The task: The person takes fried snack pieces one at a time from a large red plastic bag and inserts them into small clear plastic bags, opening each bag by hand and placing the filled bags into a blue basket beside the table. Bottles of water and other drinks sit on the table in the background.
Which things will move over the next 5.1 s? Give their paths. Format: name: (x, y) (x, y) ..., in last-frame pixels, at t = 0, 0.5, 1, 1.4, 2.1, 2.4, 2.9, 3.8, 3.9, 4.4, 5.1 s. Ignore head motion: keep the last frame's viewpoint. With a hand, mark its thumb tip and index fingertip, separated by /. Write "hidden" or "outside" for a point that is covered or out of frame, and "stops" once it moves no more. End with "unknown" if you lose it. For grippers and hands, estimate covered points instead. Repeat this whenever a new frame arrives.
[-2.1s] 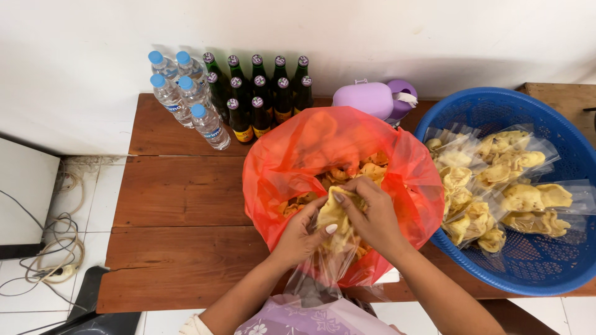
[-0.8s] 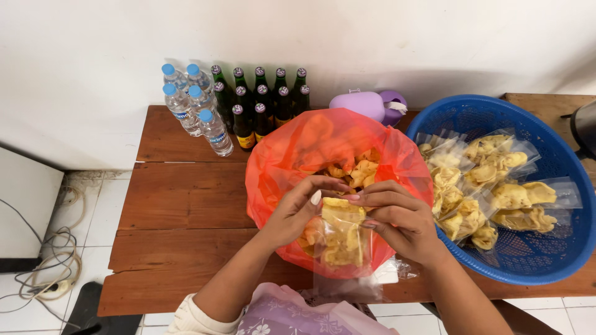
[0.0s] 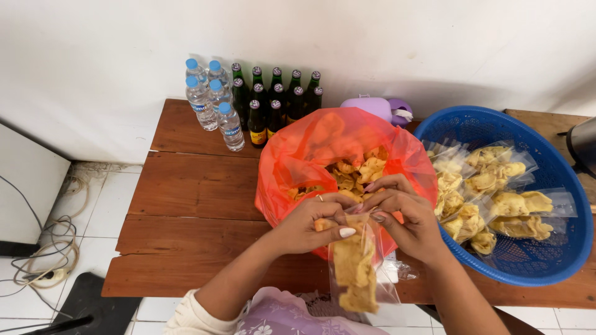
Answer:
small clear plastic bag: (359, 262) (335, 220) (331, 204) (315, 197) (281, 193) (294, 203) (300, 210) (298, 215) (298, 216) (282, 242) (223, 217)
folded yellow fried cracker: (355, 268) (323, 228) (316, 207) (308, 213) (282, 212) (292, 220) (295, 226) (294, 231) (293, 232) (267, 248) (224, 236)
left hand: (351, 232)/(345, 230) (352, 205)/(350, 197) (339, 211)/(327, 146) (307, 229)/(323, 183) (281, 223)/(277, 183) (291, 231)/(288, 191) (294, 236)/(295, 200) (293, 240)/(295, 206) (292, 242)/(294, 208) (251, 256)/(283, 224) (202, 242)/(246, 206)
right hand: (372, 215)/(379, 216) (362, 238)/(357, 210) (358, 198)/(342, 187) (366, 193)/(358, 181) (341, 195)/(339, 182) (345, 204)/(339, 189) (386, 197)/(385, 162) (399, 196)/(401, 181) (384, 210)/(385, 197) (337, 231)/(339, 214) (338, 201)/(337, 181)

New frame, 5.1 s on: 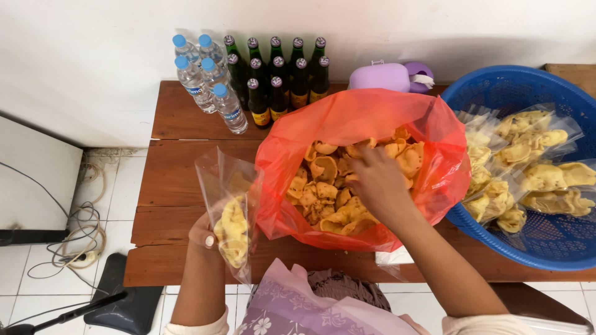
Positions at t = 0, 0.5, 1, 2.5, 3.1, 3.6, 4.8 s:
small clear plastic bag: (230, 212) (243, 217) (232, 188) (352, 238) stops
folded yellow fried cracker: (232, 232) (242, 234) (240, 209) (334, 250) (331, 253) (335, 255) (344, 253)
large oval yellow fried cracker: hidden hidden (352, 177) (439, 185) (446, 185) (429, 199) (368, 223)
left hand: (210, 241)/(253, 198) (220, 245)/(258, 201) (234, 223)/(241, 171) (318, 253)/(362, 222) (311, 240)/(368, 230) (324, 242)/(371, 237) (331, 227)/(375, 225)
right hand: (351, 186)/(349, 165) (334, 158)/(321, 153) (356, 171)/(344, 162) (469, 210)/(468, 174) (484, 205)/(480, 185) (468, 213)/(453, 202) (439, 273)/(409, 222)

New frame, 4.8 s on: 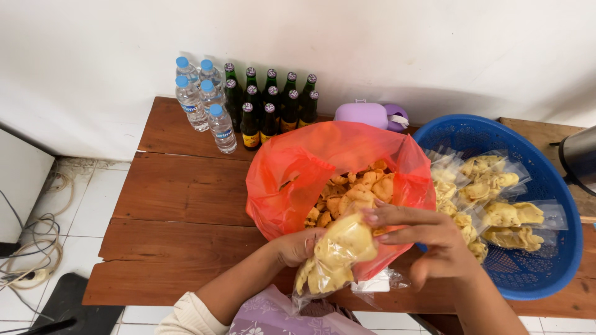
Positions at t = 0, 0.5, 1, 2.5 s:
small clear plastic bag: (333, 259) (342, 268) (336, 270) (342, 255)
folded yellow fried cracker: (322, 274) (337, 282) (327, 295) (324, 276)
large oval yellow fried cracker: (347, 240) (348, 242) (348, 243) (364, 239)
left hand: (311, 247)/(353, 249) (325, 247)/(352, 221) (334, 263)/(347, 228) (343, 267)/(352, 236)
right hand: (410, 290)/(385, 240) (358, 237)/(362, 227) (362, 214)/(364, 209) (387, 234)/(375, 216)

